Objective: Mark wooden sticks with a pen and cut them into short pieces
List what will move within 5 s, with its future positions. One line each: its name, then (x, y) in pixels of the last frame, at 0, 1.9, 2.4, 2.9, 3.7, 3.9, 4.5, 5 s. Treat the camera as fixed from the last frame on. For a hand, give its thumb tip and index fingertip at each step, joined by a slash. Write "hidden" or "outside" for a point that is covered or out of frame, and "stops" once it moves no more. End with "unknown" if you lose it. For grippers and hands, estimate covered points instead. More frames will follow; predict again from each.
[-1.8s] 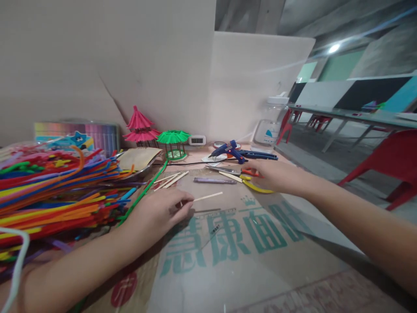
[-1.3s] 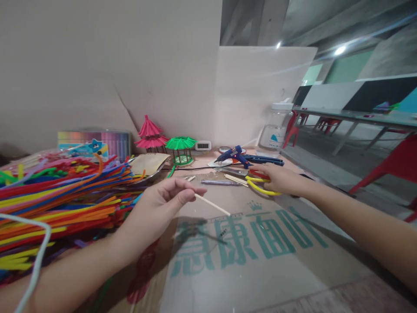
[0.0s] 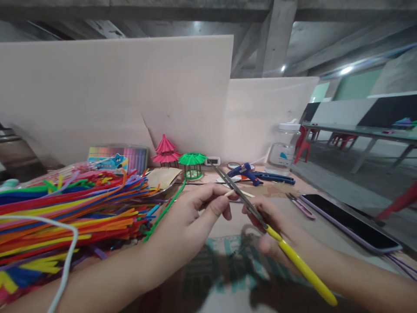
left hand: (227, 199)/(230, 214) (224, 200)/(231, 207) (224, 205)/(232, 209) (223, 195)/(231, 197) (224, 198)/(229, 209) (223, 199)/(228, 214) stops
right hand: (250, 239)/(241, 212) (248, 248)/(241, 222) (260, 248)/(241, 222) (263, 242)/(243, 216) (254, 246)/(241, 213) (253, 248)/(239, 212) (253, 252)/(238, 215) (252, 259)/(237, 217)

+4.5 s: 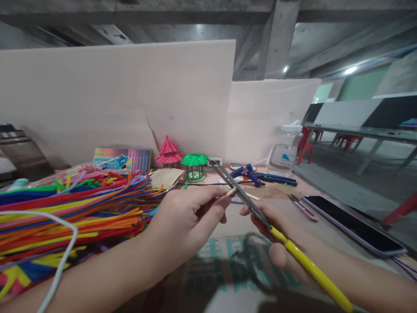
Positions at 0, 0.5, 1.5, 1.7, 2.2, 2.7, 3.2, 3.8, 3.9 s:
scissors with yellow and red handles: (274, 231) (273, 232) (274, 233) (276, 233) (274, 231) (267, 196) (278, 213) (271, 217) (271, 217)
thin wooden stick: (230, 193) (230, 193) (230, 195) (230, 196) (230, 194) (222, 201) (227, 187) hidden hidden
left hand: (225, 200)/(231, 212) (225, 201)/(230, 212) (222, 203)/(223, 219) (223, 203)/(225, 221) (226, 201)/(229, 214) (233, 199)/(231, 201) (226, 192)/(234, 193) (216, 201)/(237, 208) (216, 200)/(239, 205)
right hand: (255, 251)/(240, 215) (254, 257)/(239, 217) (254, 259)/(237, 211) (254, 255)/(240, 216) (254, 242)/(246, 226) (257, 200)/(257, 188) (260, 220)/(249, 200) (252, 232)/(250, 198) (253, 233)/(250, 197)

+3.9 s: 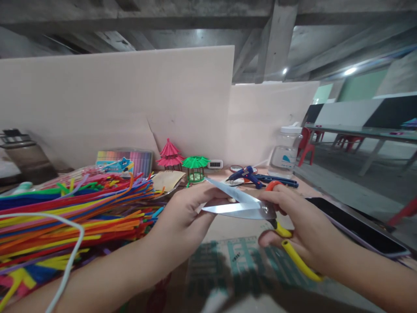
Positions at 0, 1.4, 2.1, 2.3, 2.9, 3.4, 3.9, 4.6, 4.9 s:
scissors with yellow and red handles: (272, 219) hidden (271, 207) stops
thin wooden stick: hidden (243, 223) (234, 236) (233, 238) stops
left hand: (217, 203)/(239, 207) (232, 218)/(232, 221) (210, 281)/(231, 272) (216, 283)/(231, 269) (216, 282)/(233, 260) (221, 289)/(236, 259) (221, 289)/(235, 261) (219, 285)/(234, 260) (220, 285)/(235, 260)
right hand: (254, 235)/(251, 199) (259, 199)/(252, 199) (241, 235)/(232, 234) (242, 237)/(231, 235) (243, 238)/(233, 241) stops

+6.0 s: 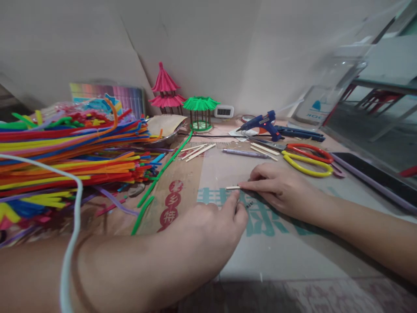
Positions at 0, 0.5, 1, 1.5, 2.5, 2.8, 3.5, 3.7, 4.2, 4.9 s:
purple pen: (245, 153) (245, 153) (245, 153) (245, 153) (240, 149) (291, 157) (296, 182) (295, 182) (293, 186) (293, 186)
thin wooden stick: (238, 187) (237, 187) (238, 187) (239, 187) (248, 186) (249, 186) (245, 185) stops
left hand: (222, 224)/(240, 207) (219, 221)/(239, 203) (215, 222)/(236, 210) (213, 218)/(234, 209) (215, 213)/(240, 205) (215, 218)/(238, 208) (217, 220)/(238, 209) (214, 220)/(235, 213) stops
right hand: (252, 187)/(238, 189) (253, 187)/(238, 189) (252, 188)/(238, 189) (253, 188)/(237, 189) (244, 152)/(245, 151) (260, 153)/(268, 155) (249, 179)/(266, 183) (249, 179)/(265, 185) (248, 181)/(263, 186) (248, 181)/(261, 186)

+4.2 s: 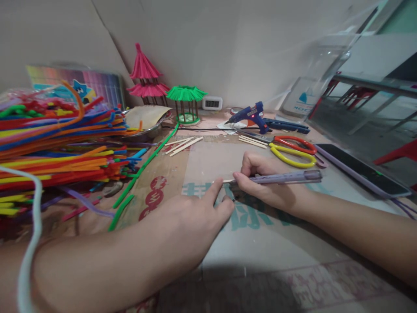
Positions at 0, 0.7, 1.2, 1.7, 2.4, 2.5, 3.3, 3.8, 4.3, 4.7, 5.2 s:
purple pen: (278, 178) (277, 178) (277, 178) (276, 179) (277, 178) (277, 178) (276, 176) (258, 182) (264, 158) (263, 161) (271, 181)
thin wooden stick: (230, 181) (230, 181) (230, 180) (230, 181) (228, 181) (228, 180) (228, 180) (228, 177) (245, 142) (243, 142) (251, 144)
thin wooden stick: hidden hidden hidden hidden hidden hidden hidden hidden hidden (182, 144) (223, 177)
left hand: (196, 217)/(224, 205) (198, 219)/(220, 208) (199, 217)/(220, 209) (197, 215)/(225, 207) (199, 211)/(227, 203) (196, 212)/(225, 202) (198, 212)/(229, 197) (211, 210)/(223, 201) (198, 172)/(193, 177) (177, 148)/(170, 154) (210, 184)/(205, 184)
right hand: (234, 175)/(248, 180) (234, 175)/(247, 180) (234, 175)/(247, 180) (233, 176)/(247, 181) (235, 174)/(249, 179) (235, 173)/(249, 179) (234, 174)/(248, 180) (234, 175)/(233, 177) (252, 147)/(250, 148) (248, 151)/(246, 153) (239, 167)/(234, 164)

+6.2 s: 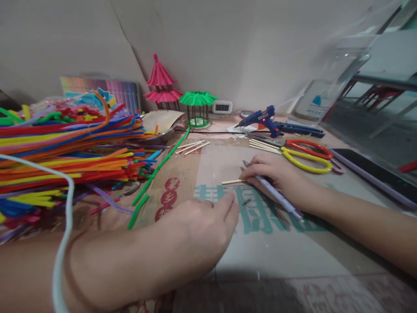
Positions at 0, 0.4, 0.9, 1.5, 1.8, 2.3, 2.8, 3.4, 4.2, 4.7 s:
purple pen: (272, 190) (272, 192) (274, 195) (274, 196) (273, 196) (273, 196) (273, 196) (272, 196) (272, 196) (300, 182)
thin wooden stick: (235, 181) (236, 183) (237, 184) (235, 184) (235, 184) (235, 184) (235, 184) (235, 184) (234, 183) (244, 183)
left hand: (210, 223)/(233, 209) (215, 225)/(235, 205) (214, 221)/(238, 203) (213, 221)/(236, 203) (214, 221)/(236, 203) (215, 221)/(235, 205) (214, 220)/(233, 205) (215, 222)/(235, 206) (215, 212)/(231, 209) (211, 216)/(231, 211)
right hand: (247, 180)/(242, 184) (246, 184)/(236, 186) (248, 184)/(237, 185) (246, 185)/(235, 187) (246, 185)/(234, 187) (246, 185)/(234, 188) (245, 185)/(234, 188) (245, 185)/(234, 188) (245, 184)/(233, 186) (253, 172)/(249, 172)

